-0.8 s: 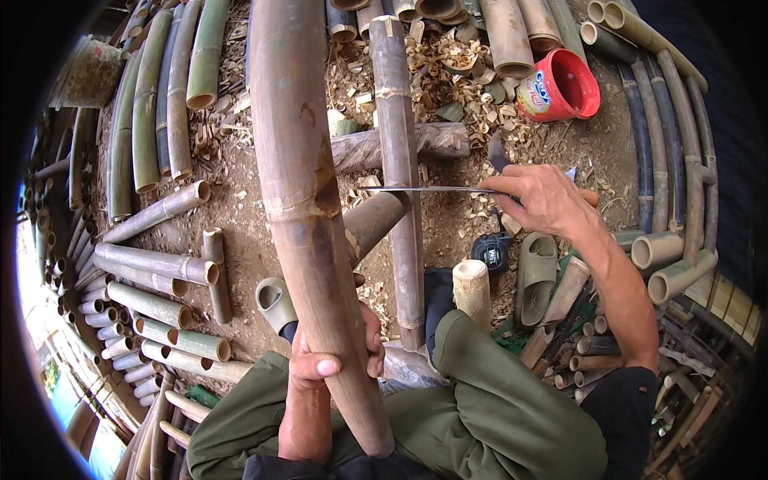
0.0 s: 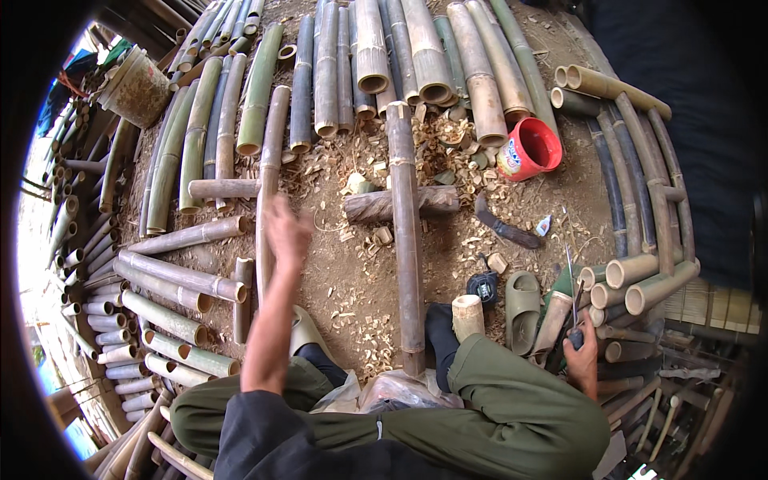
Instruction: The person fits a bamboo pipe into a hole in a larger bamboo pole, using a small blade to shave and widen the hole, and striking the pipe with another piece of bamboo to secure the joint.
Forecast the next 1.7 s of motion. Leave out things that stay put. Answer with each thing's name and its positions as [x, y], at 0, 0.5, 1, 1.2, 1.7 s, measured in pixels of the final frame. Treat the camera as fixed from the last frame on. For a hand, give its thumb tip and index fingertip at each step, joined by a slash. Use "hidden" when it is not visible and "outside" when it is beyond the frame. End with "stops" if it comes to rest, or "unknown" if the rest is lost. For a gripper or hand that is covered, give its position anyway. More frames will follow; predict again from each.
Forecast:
long knife with black-banded wooden handle: [574, 306] [564, 325] [479, 240] [412, 209] [323, 159]
long gray-brown bamboo pole: [407, 228] [401, 228] [406, 208] [400, 203] [400, 203]
left hand: [315, 213]/[291, 200] [416, 252]/[399, 247] [435, 254]/[411, 247] [427, 238]/[429, 241] [335, 192]/[327, 198]
right hand: [565, 342]/[584, 308] [535, 367]/[564, 341] [471, 297]/[503, 266] [435, 302]/[477, 256] [456, 368]/[479, 341]

